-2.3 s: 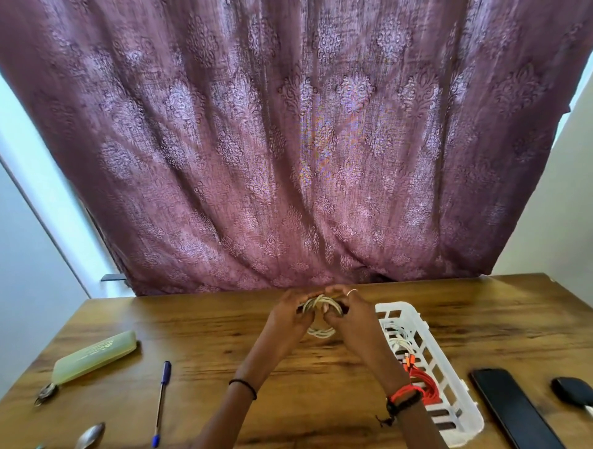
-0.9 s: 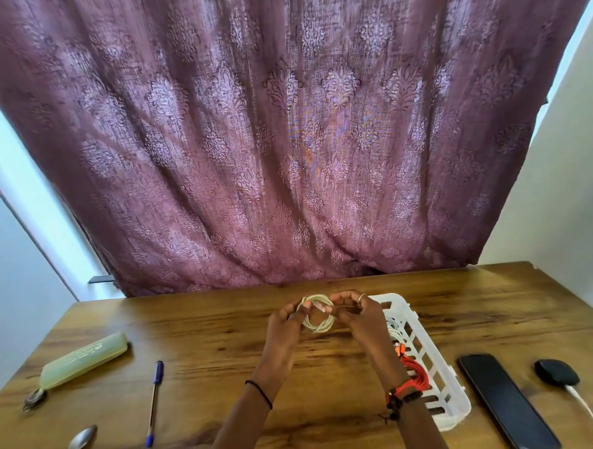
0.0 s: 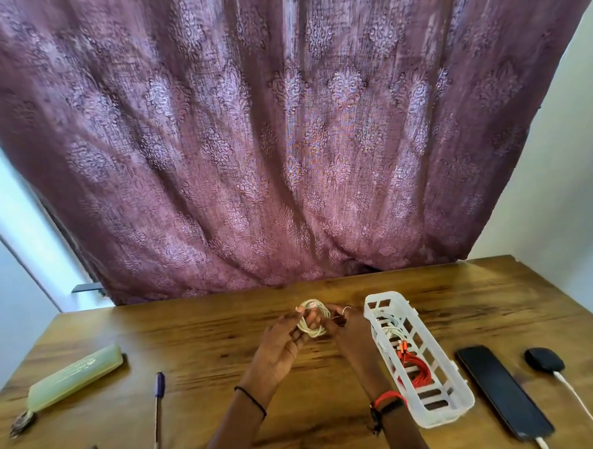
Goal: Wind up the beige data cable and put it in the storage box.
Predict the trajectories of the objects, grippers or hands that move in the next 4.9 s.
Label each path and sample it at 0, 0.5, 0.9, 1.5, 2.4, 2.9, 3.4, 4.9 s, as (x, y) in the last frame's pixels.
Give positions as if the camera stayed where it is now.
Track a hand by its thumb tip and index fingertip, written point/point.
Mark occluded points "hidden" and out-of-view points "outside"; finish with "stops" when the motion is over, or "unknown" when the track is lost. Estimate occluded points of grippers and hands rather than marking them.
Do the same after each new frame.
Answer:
beige coiled data cable: (313, 318) (314, 324) (329, 337) (347, 348) (410, 360) (399, 381) (397, 392) (400, 402)
left hand: (305, 312)/(312, 312) (303, 318)/(304, 315) (311, 326)/(314, 330) (337, 339)/(334, 339) (402, 326)/(401, 329) (393, 340)/(377, 316) (391, 339)/(371, 314) (390, 335)/(372, 315)
right hand: (319, 314)/(324, 304) (310, 317)/(318, 308) (328, 332)/(333, 323) (340, 342)/(343, 330) (437, 354)/(431, 342) (441, 369)/(437, 362) (431, 386)/(426, 370) (449, 372)/(444, 368)

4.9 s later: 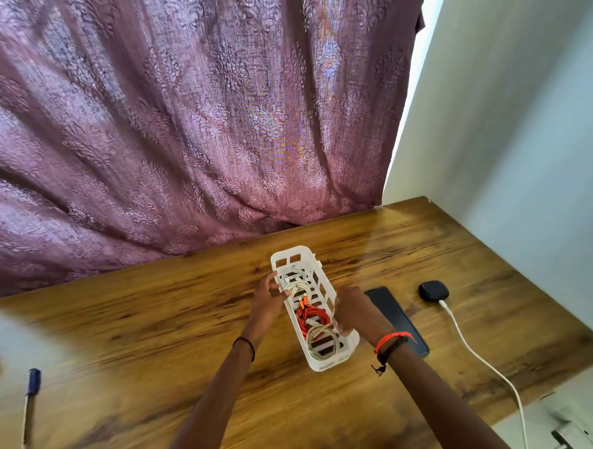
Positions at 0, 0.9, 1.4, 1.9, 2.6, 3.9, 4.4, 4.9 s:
white plastic storage basket: (313, 308) (314, 305) (317, 308) (337, 328) (431, 319) (453, 240) (446, 224) (442, 217)
left hand: (291, 290)/(276, 272) (289, 285)/(306, 290) (293, 283)/(307, 290) (312, 297)/(328, 300) (419, 284)/(416, 288) (484, 272)/(471, 246) (469, 253)/(450, 233) (469, 241)/(448, 222)
right hand: (344, 316)/(341, 313) (327, 279)/(318, 277) (334, 279)/(320, 280) (361, 302)/(346, 297) (463, 310)/(456, 290) (472, 224)/(467, 214) (467, 227)/(458, 222) (461, 224)/(456, 214)

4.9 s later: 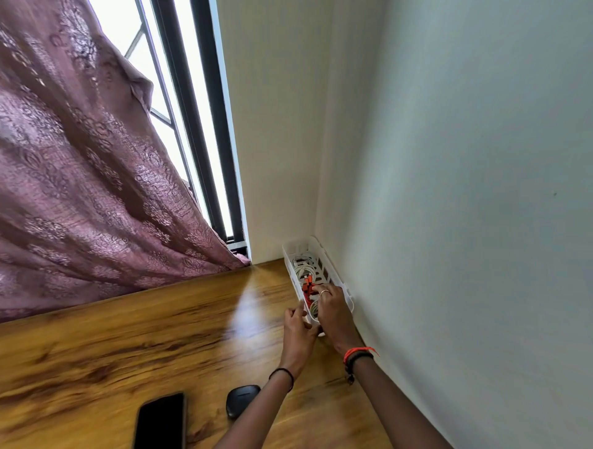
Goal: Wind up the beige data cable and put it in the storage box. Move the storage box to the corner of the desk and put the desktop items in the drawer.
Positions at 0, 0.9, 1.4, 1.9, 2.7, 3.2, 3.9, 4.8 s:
left hand: (320, 324)/(304, 296) (223, 333)/(222, 325) outside/(56, 442) outside outside outside outside outside
right hand: (317, 300)/(316, 285) (265, 331)/(260, 317) outside/(131, 431) outside outside outside outside outside

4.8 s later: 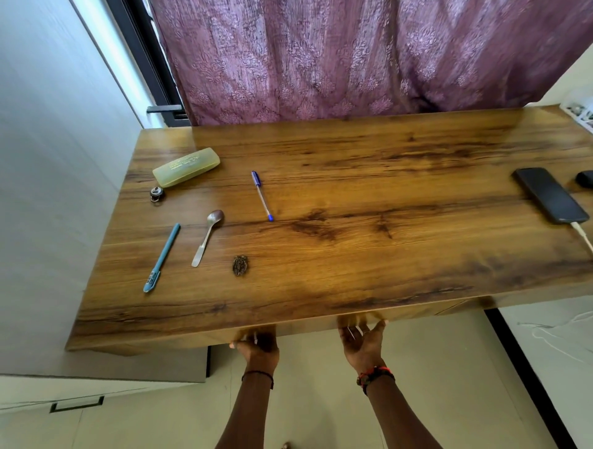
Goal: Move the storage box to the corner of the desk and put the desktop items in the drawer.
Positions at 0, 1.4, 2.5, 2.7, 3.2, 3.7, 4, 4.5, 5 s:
wooden desk drawer: (296, 326) (300, 352) (305, 370) (307, 380) (314, 410) (315, 410) (327, 401) stops
teal pen: (162, 258) (162, 258) (162, 258) (162, 258) (162, 258) (162, 258) (162, 258) (162, 258) (168, 247)
left hand: (232, 336)/(252, 319) (322, 362)/(325, 363) (294, 376)/(288, 386) (288, 395)/(284, 405) (290, 440)/outside (291, 443)/outside (295, 434)/(288, 432) (161, 286)/(167, 290) (156, 274)/(148, 268)
right hand: (383, 317)/(355, 317) (369, 341)/(361, 350) (352, 363)/(354, 374) (359, 391)/(360, 395) (373, 448)/(373, 447) (370, 448)/(364, 440) (365, 438)/(355, 422) (259, 295)/(259, 300) (227, 268)/(247, 258)

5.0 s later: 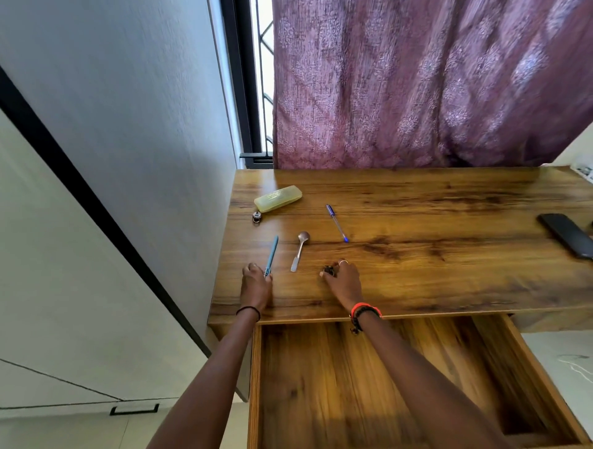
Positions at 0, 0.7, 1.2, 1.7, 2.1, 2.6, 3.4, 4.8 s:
teal pen: (271, 256) (295, 300) (294, 350) (287, 359) (287, 353) (301, 362) stops
small dark hair clip: (330, 270) (336, 279) (346, 295) (346, 313) (336, 344) (333, 355) stops
metal spoon: (299, 251) (299, 251) (299, 251) (299, 251) (299, 251) (299, 251) (299, 251) (361, 369)
left hand: (269, 274)/(261, 270) (286, 318)/(288, 318) (300, 390)/(300, 391) (295, 386)/(294, 390) (303, 384)/(292, 384) (306, 333)/(305, 324) (269, 270)/(264, 264) (268, 270)/(264, 263)
right hand: (320, 274)/(332, 268) (328, 283)/(333, 277) (337, 297)/(343, 287) (338, 315)/(342, 303) (329, 351)/(334, 338) (335, 357)/(332, 350) (322, 275)/(321, 278) (360, 373)/(365, 372)

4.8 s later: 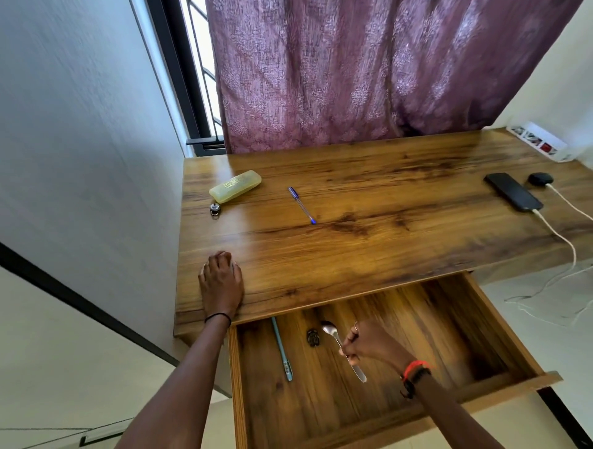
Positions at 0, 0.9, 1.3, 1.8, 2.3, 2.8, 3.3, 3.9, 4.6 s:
metal spoon: (344, 350) (336, 330) stops
blue-capped ballpoint pen: (302, 206) (302, 206) (302, 206) (301, 206) (353, 263) (369, 337) (362, 330) stops
left hand: (235, 265)/(229, 258) (231, 248)/(223, 241) (245, 242)/(236, 236) (245, 241)/(235, 231) (244, 241)/(233, 232) (244, 243)/(234, 234) (243, 245)/(234, 237) (235, 239)/(223, 232) (235, 239)/(224, 231)
right hand: (344, 354)/(348, 352) (337, 321)/(343, 323) (327, 216)/(327, 222) (315, 218)/(312, 220) (356, 290)/(359, 283) (381, 361)/(382, 357) (380, 337)/(385, 332) (303, 214)/(299, 216) (244, 186)/(231, 174)

